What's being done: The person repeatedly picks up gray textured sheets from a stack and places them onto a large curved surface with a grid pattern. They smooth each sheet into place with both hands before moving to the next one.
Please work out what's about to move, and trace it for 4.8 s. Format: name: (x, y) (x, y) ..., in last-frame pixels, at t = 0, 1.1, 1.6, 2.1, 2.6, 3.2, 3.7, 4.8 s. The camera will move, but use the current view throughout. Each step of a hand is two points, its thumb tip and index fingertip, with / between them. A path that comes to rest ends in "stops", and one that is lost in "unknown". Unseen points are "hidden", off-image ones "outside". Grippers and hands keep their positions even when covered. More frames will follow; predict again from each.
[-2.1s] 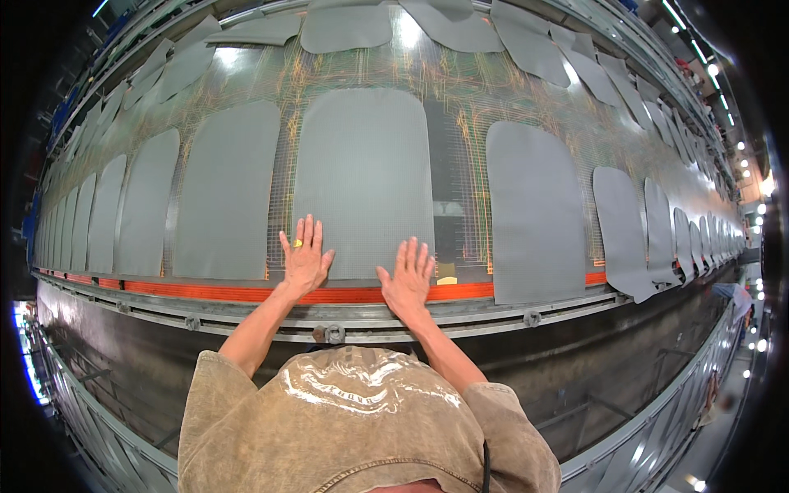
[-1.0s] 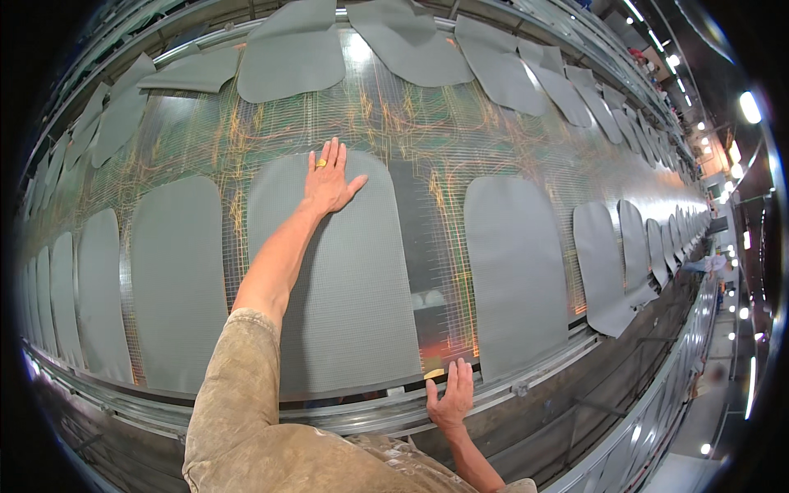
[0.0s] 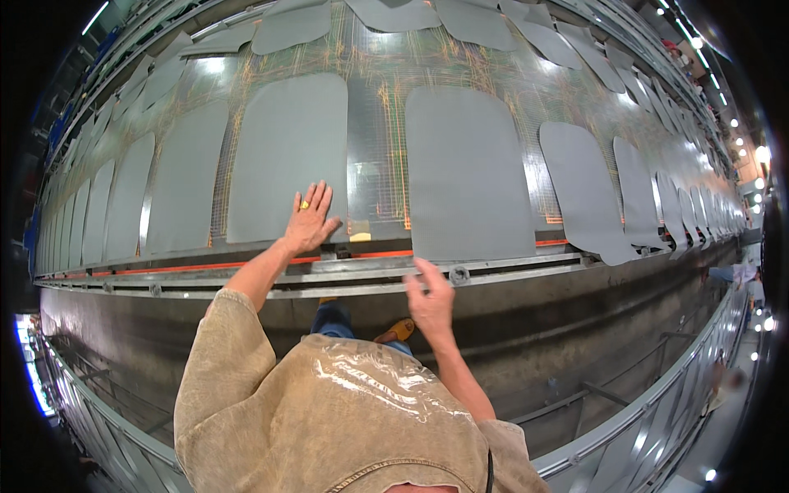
gray textured sheet: (469, 173) (469, 173) (468, 172) (489, 150) (479, 33) (477, 96) (460, 140) (462, 152)
left hand: (337, 220)/(327, 190) (377, 252)/(364, 228) (412, 264)/(393, 265) (435, 205)/(434, 221) outside (399, 130)/(403, 142) (393, 212)/(392, 223) (394, 228)/(390, 237)
right hand: (411, 276)/(419, 262) (536, 247)/(548, 243) (521, 246)/(525, 251) (539, 196)/(555, 210) (600, 22)/(592, 21) (546, 131)/(547, 141) (514, 207)/(513, 212) (514, 224)/(518, 230)

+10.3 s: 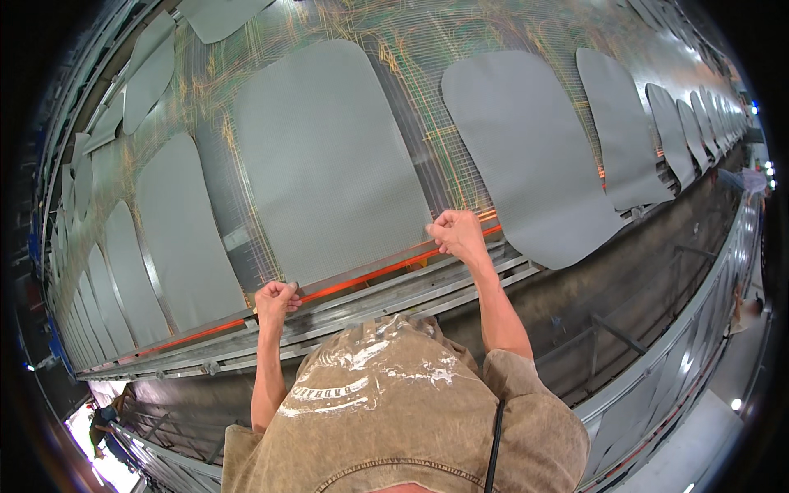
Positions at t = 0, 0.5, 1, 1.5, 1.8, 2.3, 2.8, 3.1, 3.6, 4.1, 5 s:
left hand: (292, 284)/(290, 290) (292, 284)/(289, 291) (293, 283)/(291, 291) (295, 283)/(293, 290) (293, 283)/(290, 290) (291, 282)/(289, 290) (292, 282)/(290, 290) (289, 283)/(287, 289) (359, 258)/(349, 229) (396, 224)/(378, 178) (276, 89)/(258, 76)
right hand: (431, 227)/(436, 234) (429, 227)/(436, 233) (430, 226)/(436, 232) (431, 225)/(437, 231) (431, 226)/(436, 233) (431, 228)/(436, 234) (431, 229)/(437, 233) (431, 229)/(437, 230) (344, 232)/(336, 194) (344, 147)/(339, 115) (303, 107)/(311, 77)

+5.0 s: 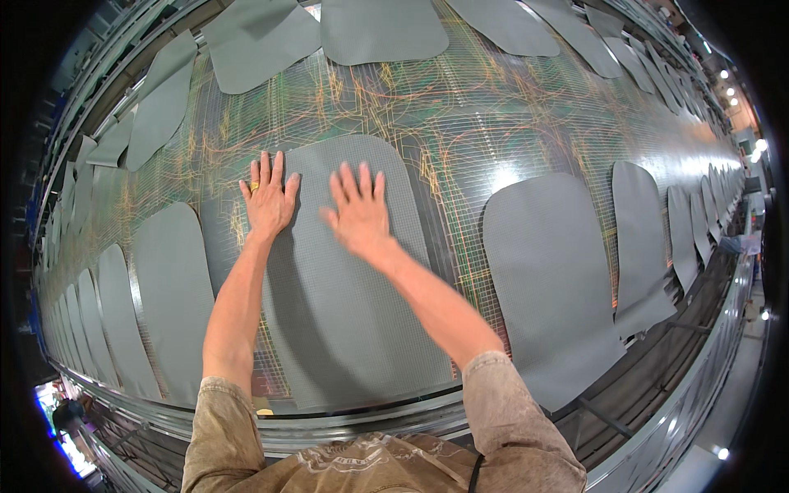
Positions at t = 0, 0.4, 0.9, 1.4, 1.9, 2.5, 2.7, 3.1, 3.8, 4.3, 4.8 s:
gray textured sheet: (551, 286) (551, 286) (551, 286) (551, 286) (551, 286) (551, 286) (551, 286) (550, 291) (574, 302) (594, 275) (525, 51)
left hand: (295, 177)/(277, 154) (316, 296)/(301, 263) (336, 341)/(322, 313) (316, 330)/(282, 305) (315, 343)/(284, 320) (311, 332)/(284, 312) (405, 378)/(403, 383) (509, 378)/(510, 396) (548, 381)/(548, 384) (550, 349)/(543, 328) unknown
right hand: (324, 210)/(337, 173) (331, 379)/(321, 343) (350, 403)/(338, 370) (344, 402)/(332, 370) (410, 395)/(426, 361) (414, 402)/(424, 373) (521, 403)/(531, 386) (611, 335)/(612, 332) (638, 324)/(642, 333) (714, 223)/(709, 222) unknown

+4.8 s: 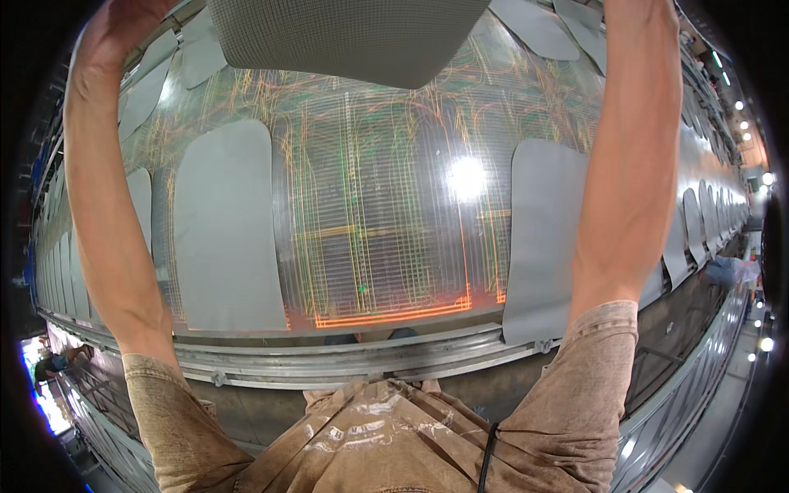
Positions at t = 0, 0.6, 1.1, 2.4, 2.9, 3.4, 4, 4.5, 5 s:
gray textured sheet: (357, 31) (370, 178) (377, 205) (377, 216) (373, 220) (375, 225) (377, 222) (378, 214) (377, 210)
right hand: outside (454, 237)/(457, 249) (459, 283)/(458, 289) (458, 295)/(463, 301) stops

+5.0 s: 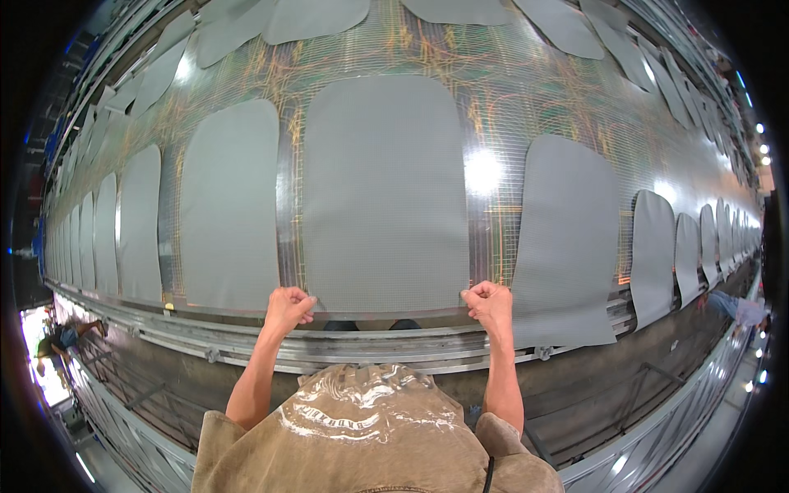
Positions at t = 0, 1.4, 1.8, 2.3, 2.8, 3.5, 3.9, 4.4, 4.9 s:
left hand: (313, 298)/(308, 306) (307, 297)/(303, 304) (308, 299)/(303, 306) (318, 283)/(314, 264) (373, 224)/(374, 186) (355, 123)/(344, 98) (360, 245)/(347, 209) (349, 267)/(329, 235) (352, 267)/(340, 235)
right hand: (465, 292)/(469, 299) (460, 294)/(465, 299) (462, 294)/(466, 301) (323, 241)/(318, 206) (399, 103)/(415, 82) (374, 183)/(398, 155) (398, 248)/(423, 217) (409, 280)/(443, 253) (411, 329)/(443, 300)

